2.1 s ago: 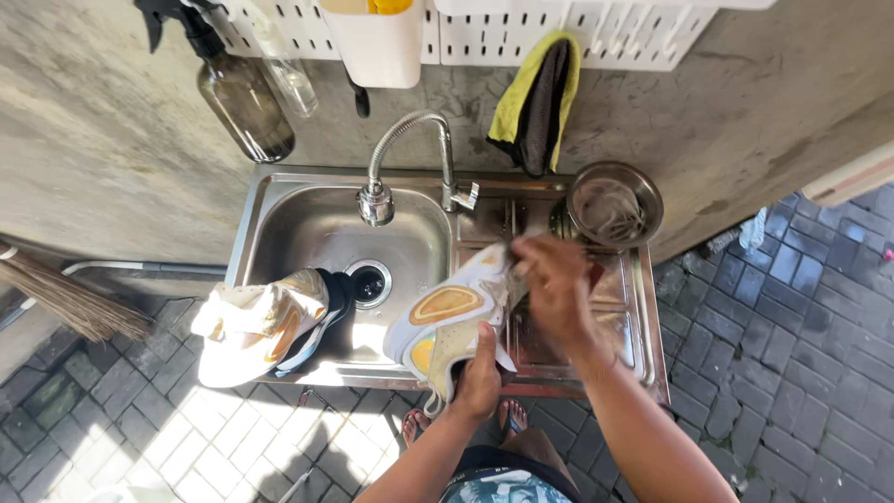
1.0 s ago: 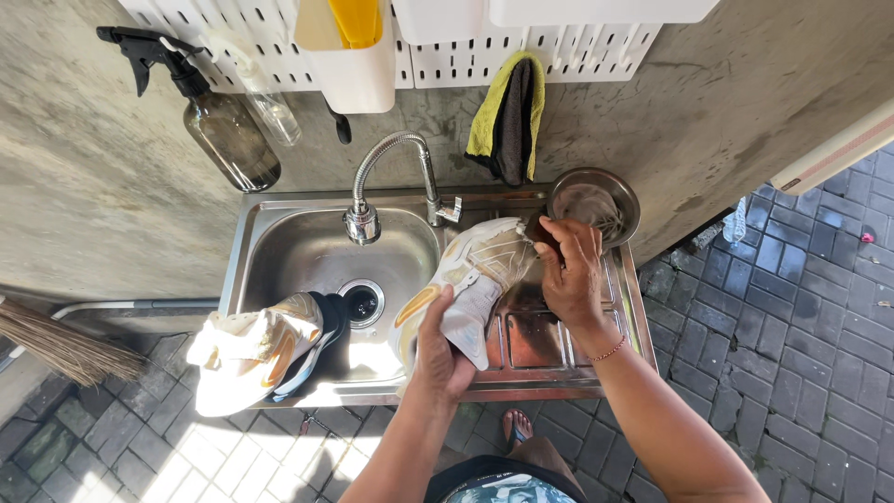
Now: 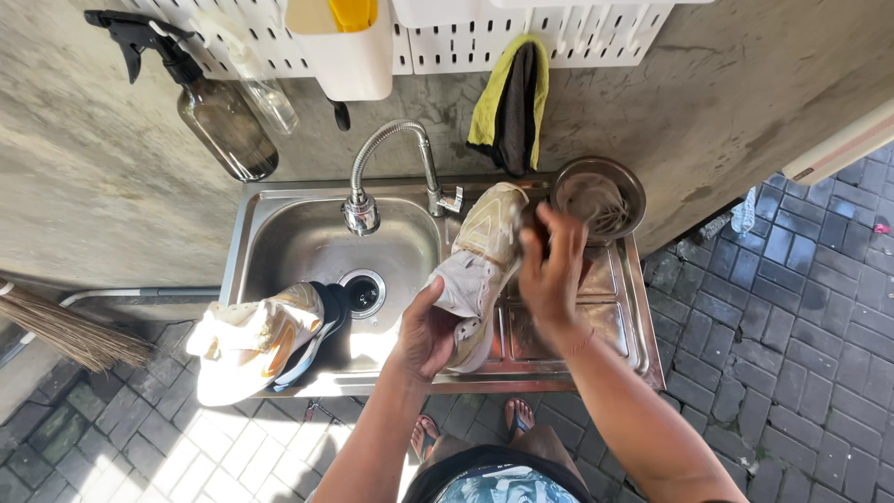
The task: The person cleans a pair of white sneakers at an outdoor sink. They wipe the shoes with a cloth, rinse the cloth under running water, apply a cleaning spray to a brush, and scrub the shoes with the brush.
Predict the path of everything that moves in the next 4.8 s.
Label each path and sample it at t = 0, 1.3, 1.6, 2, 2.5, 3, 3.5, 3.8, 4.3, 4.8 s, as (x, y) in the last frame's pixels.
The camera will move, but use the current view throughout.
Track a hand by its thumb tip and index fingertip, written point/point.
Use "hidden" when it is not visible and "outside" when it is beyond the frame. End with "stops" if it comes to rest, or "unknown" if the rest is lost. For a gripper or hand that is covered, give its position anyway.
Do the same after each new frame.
white and beige sneaker: (475, 272) (474, 267) (464, 262) (484, 264) (506, 269) (502, 283) (507, 274) (504, 274) (508, 282) (511, 285)
small dark scrub brush: (531, 229) (495, 308) (498, 310) (474, 303) (496, 279) (517, 262) (503, 291) (494, 292) (500, 336) (524, 280)
left hand: (432, 269)/(470, 265) (422, 277)/(460, 265) (410, 271)/(451, 258) (421, 272)/(481, 259) (432, 290)/(501, 267) (424, 290)/(499, 268) (435, 300)/(502, 279) (432, 299)/(497, 282) (429, 294)/(505, 273) (435, 291)/(508, 273)
right hand: (515, 255)/(526, 231) (487, 300)/(496, 282) (494, 293)/(514, 269) (490, 293)/(497, 270) (496, 298)/(488, 276) (504, 298)/(499, 276) (500, 305)/(489, 286) (494, 314)/(482, 298) (513, 334)/(501, 313) (519, 302)/(511, 281)

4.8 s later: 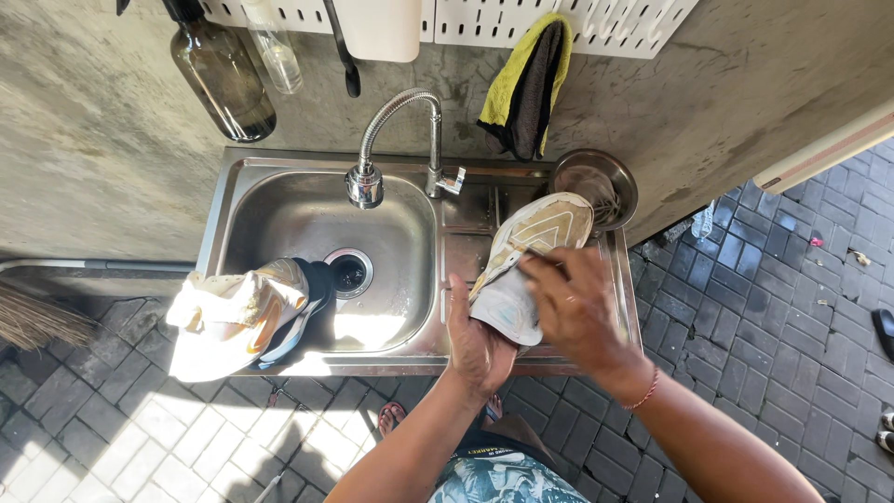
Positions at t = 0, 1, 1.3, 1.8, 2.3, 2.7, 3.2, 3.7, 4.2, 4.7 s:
white and beige sneaker: (521, 268) (510, 275) (513, 269) (529, 259) (526, 273) (514, 261) (496, 275) (454, 302) stops
small dark scrub brush: (534, 264) (534, 235) (551, 227) (523, 264) (571, 217) (522, 277) (594, 203) (519, 244) (533, 233) (493, 262)
left hand: (444, 271)/(516, 256) (442, 288)/(511, 265) (434, 284)/(504, 261) (449, 284)/(513, 264) (459, 290)/(514, 265) (430, 277)/(499, 262) (467, 302)/(499, 291) (516, 339)/(513, 320) (509, 348)/(508, 341) (490, 347)/(497, 348)
right hand: (528, 285)/(520, 265) (536, 248)/(530, 232) (538, 256)/(531, 235) (545, 261)/(525, 247) (576, 227)/(562, 217) (538, 271)/(534, 251) (587, 215)/(588, 197) (522, 252)/(513, 232) (528, 254)/(520, 239) (524, 261)/(516, 246)

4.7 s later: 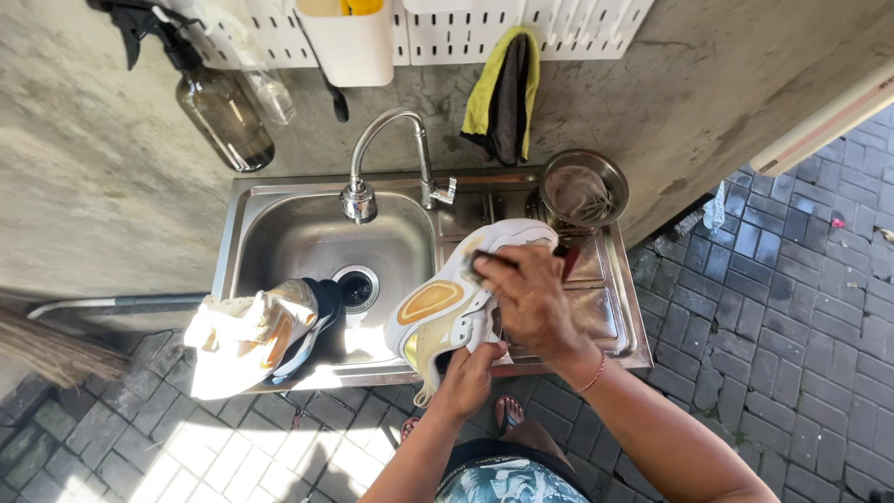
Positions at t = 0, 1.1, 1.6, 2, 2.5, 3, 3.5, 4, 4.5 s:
white and beige sneaker: (458, 302) (461, 293) (496, 269) (490, 265) (501, 267) (510, 278) (515, 275) (508, 277) (521, 259)
small dark scrub brush: (487, 265) (528, 249) (517, 243) (548, 257) (540, 224) (540, 221) (536, 220) (532, 219) (469, 293)
left hand: (495, 349)/(503, 350) (498, 339)/(503, 320) (461, 302)/(479, 279) (436, 289)/(467, 272) (453, 287)/(482, 271) (468, 298)/(493, 278) (478, 307)/(500, 280) (462, 295)/(489, 274) (420, 287)/(491, 268)
right hand: (517, 262)/(508, 248) (529, 264)/(520, 246) (539, 233)/(540, 217) (542, 249)/(556, 231) (543, 230)/(542, 208) (528, 238)/(517, 231) (498, 249)/(486, 245) (514, 249)/(505, 240) (476, 290)/(468, 274)

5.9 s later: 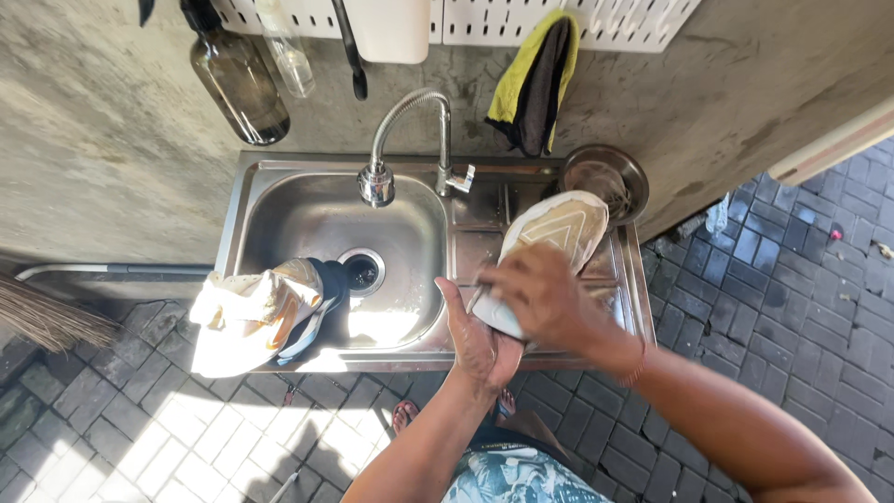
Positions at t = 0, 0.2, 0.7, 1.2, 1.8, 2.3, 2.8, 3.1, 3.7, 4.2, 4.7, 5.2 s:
white and beige sneaker: (535, 251) (536, 254) (524, 269) (507, 260) (501, 257) (501, 260) (522, 277) (488, 297) (479, 327) (476, 331) (483, 328) (488, 324)
small dark scrub brush: (493, 284) (486, 294) (543, 226) (565, 194) (507, 307) (566, 236) (588, 204) (556, 231) (479, 304) (523, 265) (509, 297) (562, 265)
left hand: (435, 279)/(508, 260) (433, 277)/(510, 258) (430, 280)/(509, 257) (437, 264)/(482, 259) (453, 276)/(489, 270) (454, 281)/(486, 271) (519, 299)/(516, 288) (554, 347)/(510, 284) (577, 388)/(529, 328) (574, 397)/(525, 336) (575, 399)/(529, 331) (577, 400)/(533, 330)
right hand: (488, 292)/(478, 276) (496, 290)/(487, 273) (524, 256)/(518, 241) (554, 220)/(560, 191) (507, 297)/(516, 281) (554, 240)/(569, 221) (586, 212)/(587, 192) (559, 238)/(556, 219) (499, 300)/(482, 296) (513, 278)/(501, 285) (528, 297)/(519, 282) (552, 288)/(547, 270)

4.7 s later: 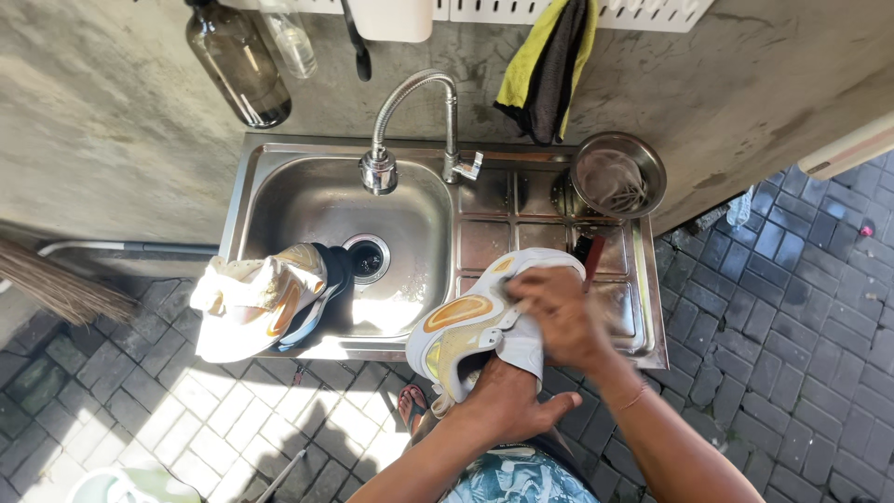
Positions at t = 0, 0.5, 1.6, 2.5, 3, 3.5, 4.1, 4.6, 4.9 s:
small dark scrub brush: (514, 291) (572, 259) (559, 269) (537, 280) (504, 304) (593, 267) (555, 276) (556, 265) (527, 288)
left hand: (578, 399)/(534, 327) (579, 400)/(537, 325) (571, 403)/(532, 330) (572, 406)/(531, 340) (574, 407)/(535, 356) (574, 407)/(535, 336) (574, 403)/(533, 328) (573, 410)/(534, 344) (572, 409)/(533, 340)
right hand: (534, 292)/(526, 275) (560, 282)/(555, 263) (555, 282)/(551, 265) (532, 299)/(517, 291) (519, 306)/(510, 299) (603, 265)/(615, 237) (584, 295)/(557, 267) (551, 291)/(540, 267) (535, 305)/(530, 281)

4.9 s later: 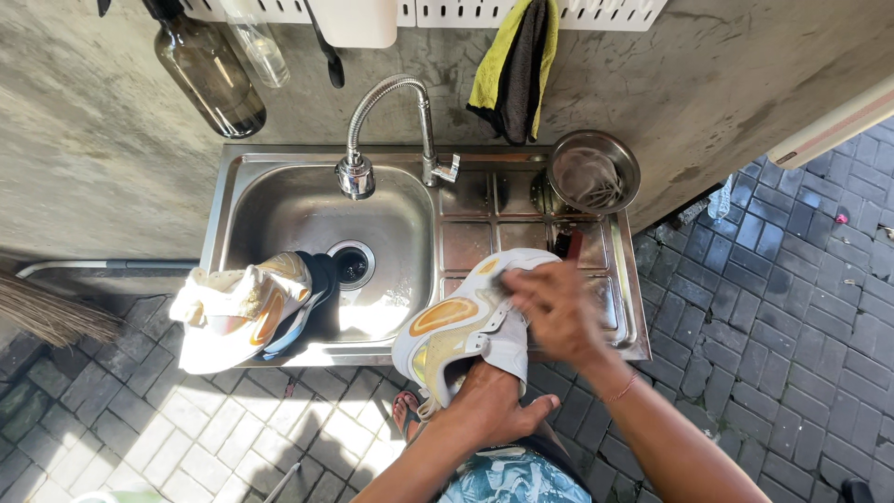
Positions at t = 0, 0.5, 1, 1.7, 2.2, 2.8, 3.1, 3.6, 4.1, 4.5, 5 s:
white and beige sneaker: (468, 321) (468, 320) (467, 322) (470, 314) (473, 310) (475, 307) (475, 305) (473, 306) (488, 292) (499, 283) (469, 280)
small dark scrub brush: (507, 284) (551, 259) (507, 279) (551, 262) (508, 287) (545, 289) (553, 271) (557, 276) (593, 251) (548, 240) (493, 268)
left hand: (554, 400)/(516, 335) (553, 399)/(515, 339) (552, 399)/(513, 339) (554, 396)/(515, 339) (551, 387)/(512, 314) (545, 375)/(516, 322) (542, 374)/(513, 315) (540, 371)/(513, 316) (502, 316)/(489, 334) (476, 252)/(490, 268) (445, 240)/(457, 257)
right hand: (516, 300)/(510, 276) (551, 274)/(555, 254) (516, 297)/(511, 274) (539, 286)/(538, 267) (529, 290)/(528, 269) (553, 286)/(557, 268) (553, 280)/(556, 267) (547, 294)/(549, 273) (590, 257)/(600, 237) (547, 259)/(550, 234) (496, 264)/(500, 255)

